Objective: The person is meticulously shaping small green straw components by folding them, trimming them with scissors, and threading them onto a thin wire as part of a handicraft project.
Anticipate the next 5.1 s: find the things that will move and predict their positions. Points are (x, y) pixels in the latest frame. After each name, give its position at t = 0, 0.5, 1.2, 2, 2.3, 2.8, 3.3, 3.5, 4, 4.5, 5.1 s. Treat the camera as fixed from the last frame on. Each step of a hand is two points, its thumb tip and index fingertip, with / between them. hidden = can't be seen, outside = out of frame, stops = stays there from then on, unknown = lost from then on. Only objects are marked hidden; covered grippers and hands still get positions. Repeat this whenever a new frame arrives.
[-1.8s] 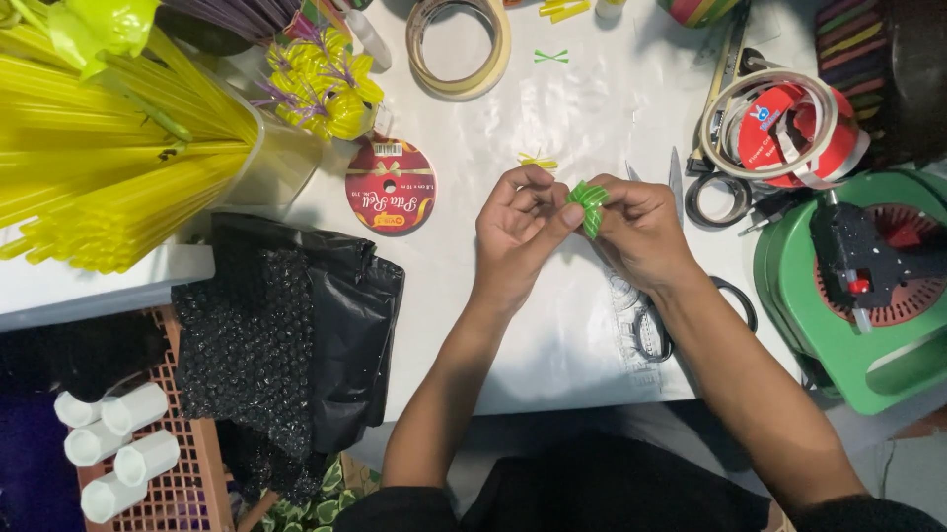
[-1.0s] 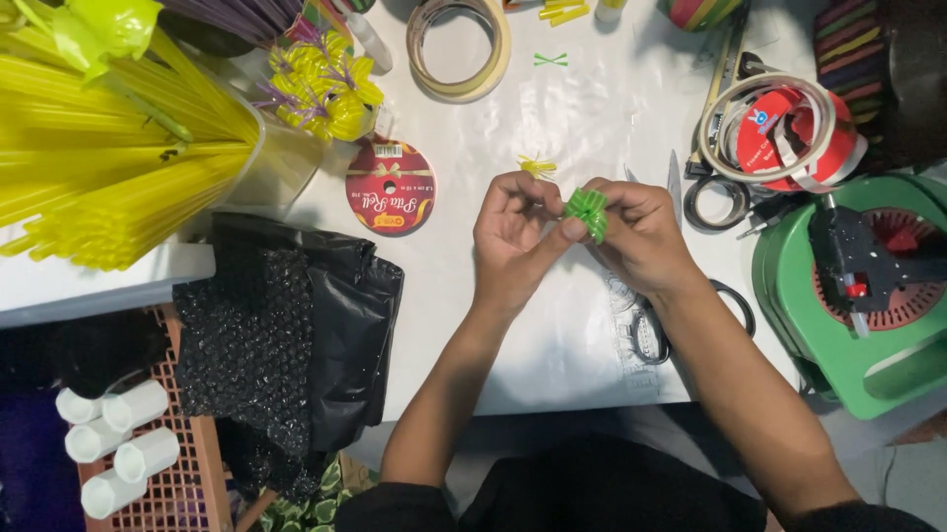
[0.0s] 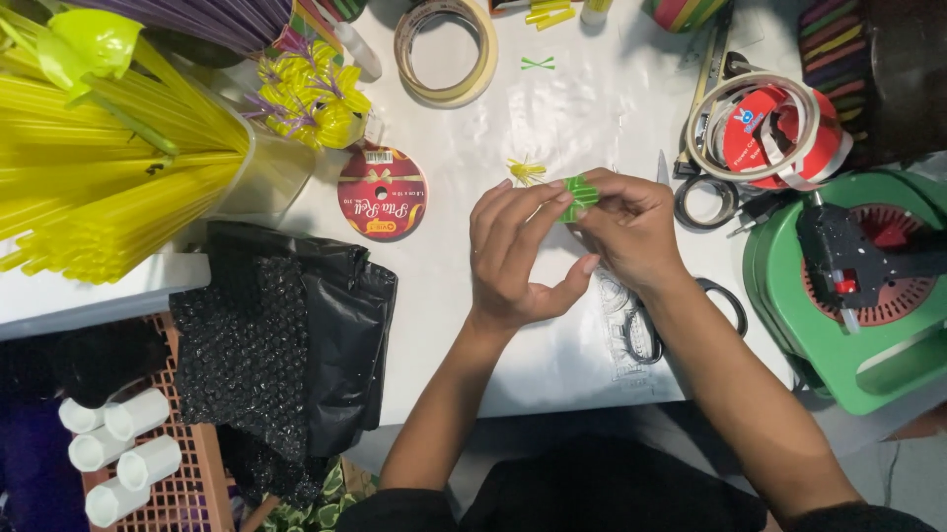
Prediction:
left hand: (598, 258)/(569, 196) (611, 259)/(581, 196) (608, 264)/(573, 192) (605, 262)/(568, 193) (604, 262)/(571, 194) (595, 265)/(567, 200) (604, 285)/(578, 207) (601, 283)/(582, 207) (567, 257)/(572, 217) (574, 259)/(574, 220) (579, 254)/(582, 213)
right hand: (567, 209)/(572, 198) (576, 208)/(583, 196) (574, 204)/(582, 187) (571, 208)/(574, 191) (571, 210)/(574, 192) (572, 218)/(571, 203) (590, 218)/(580, 210) (595, 215)/(583, 211) (582, 217)/(573, 214) (575, 220)/(568, 215) (583, 216)/(577, 214)

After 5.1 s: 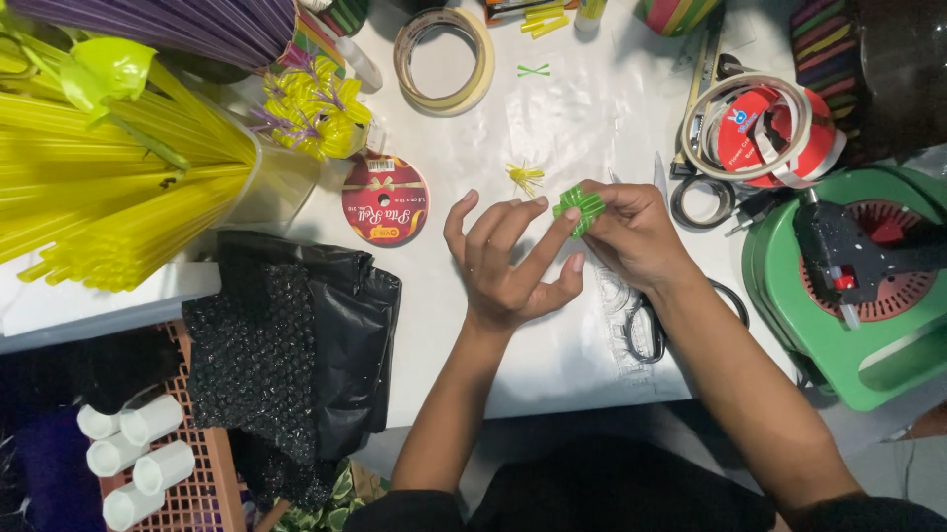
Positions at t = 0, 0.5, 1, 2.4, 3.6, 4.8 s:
green folded straw flower: (580, 208) (582, 202) (589, 195) (612, 180) (612, 168) (574, 201)
small fringed yellow straw piece: (524, 176) (524, 176) (547, 186) (561, 170) (580, 269) (509, 204)
left hand: (578, 255)/(580, 215) (484, 191)/(486, 168) (519, 202)/(528, 150) (537, 186)/(548, 157) (517, 200)/(533, 191) (521, 209)/(497, 179)
right hand: (582, 218)/(577, 216) (587, 211)/(578, 203) (596, 204)/(587, 196) (618, 193)/(608, 184) (620, 182)/(613, 170) (581, 209)/(578, 199)

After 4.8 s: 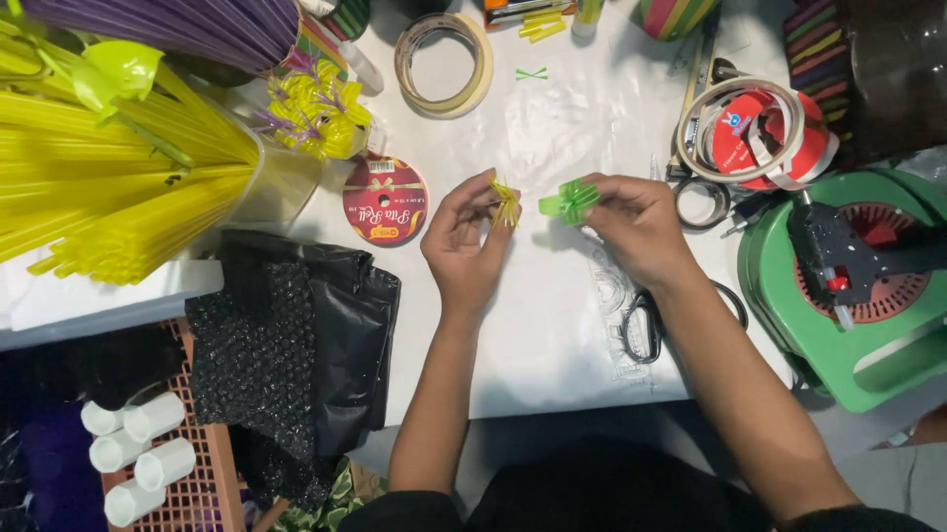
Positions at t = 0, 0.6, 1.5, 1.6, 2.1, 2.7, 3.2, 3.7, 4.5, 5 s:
green folded straw flower: (571, 201) (564, 219) (565, 239) (567, 239) (567, 240) (564, 240) (562, 240) (562, 236) (550, 203) (548, 209)
small fringed yellow straw piece: (506, 202) (547, 216) (543, 221) (549, 222) (548, 224) (541, 232) (541, 231) (575, 309) (580, 298) (587, 276)
left hand: (518, 208)/(495, 178) (546, 223)/(545, 213) (548, 231)/(549, 220) (554, 233)/(554, 221) (554, 231)/(555, 221) (552, 233)/(550, 221) (552, 235)/(552, 223) (548, 229)/(548, 217) (573, 296)/(581, 285) (568, 286)/(561, 245)
right hand: (579, 208)/(576, 199) (563, 228)/(558, 219) (576, 235)/(561, 236) (577, 235)/(562, 237) (579, 235)/(562, 238) (577, 235)/(560, 237) (575, 235)/(559, 239) (575, 231)/(559, 229) (569, 191)/(569, 186) (574, 296)/(580, 243)

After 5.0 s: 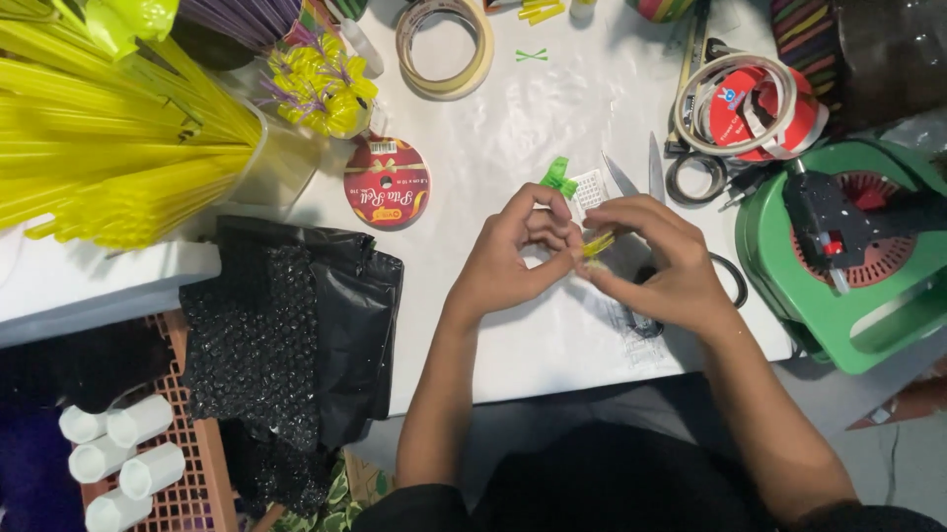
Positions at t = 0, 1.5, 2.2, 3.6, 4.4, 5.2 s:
small fringed yellow straw piece: (596, 245) (624, 248) (593, 247) (589, 247) (575, 244) (546, 221)
left hand: (576, 258)/(569, 216) (598, 254)/(601, 234) (575, 238)/(568, 204) (600, 257)/(601, 243) (587, 248)/(593, 244) (560, 218)/(565, 216)
right hand: (584, 266)/(589, 212) (602, 251)/(621, 242) (589, 262)/(617, 216) (604, 237)/(605, 237) (604, 236)/(604, 240) (665, 301)/(711, 265)

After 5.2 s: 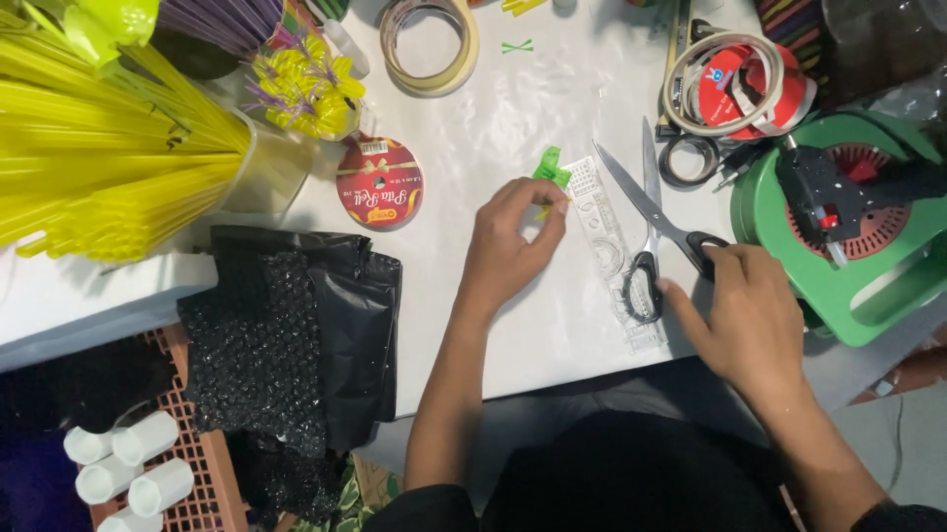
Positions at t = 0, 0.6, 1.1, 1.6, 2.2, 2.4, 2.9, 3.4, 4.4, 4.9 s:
small fringed yellow straw piece: (543, 211) (522, 193) (505, 186) (521, 110) (560, 86) (562, 84) (556, 97) (548, 102) (557, 81) (637, 114)
black-handled scissors: (661, 226) (665, 227) (664, 226) (637, 195) (597, 132) (590, 112) (586, 121) (583, 131) (616, 215) (614, 165)
left hand: (557, 207)/(562, 204) (528, 187)/(530, 186) (513, 179)/(515, 178) (519, 115)/(520, 115) (559, 73)/(569, 82) (557, 74)/(567, 88) (557, 75)/(565, 104) (550, 77)/(558, 97) (546, 84)/(560, 96) (625, 126)/(644, 120)
right hand: (667, 285)/(710, 246) (669, 284)/(721, 260) (679, 281)/(734, 258) (627, 255)/(659, 241) (620, 198)/(609, 218) (615, 183)/(619, 209) (614, 189)/(623, 216) (602, 196)/(617, 220) (628, 288)/(683, 259) (665, 241)/(676, 198)

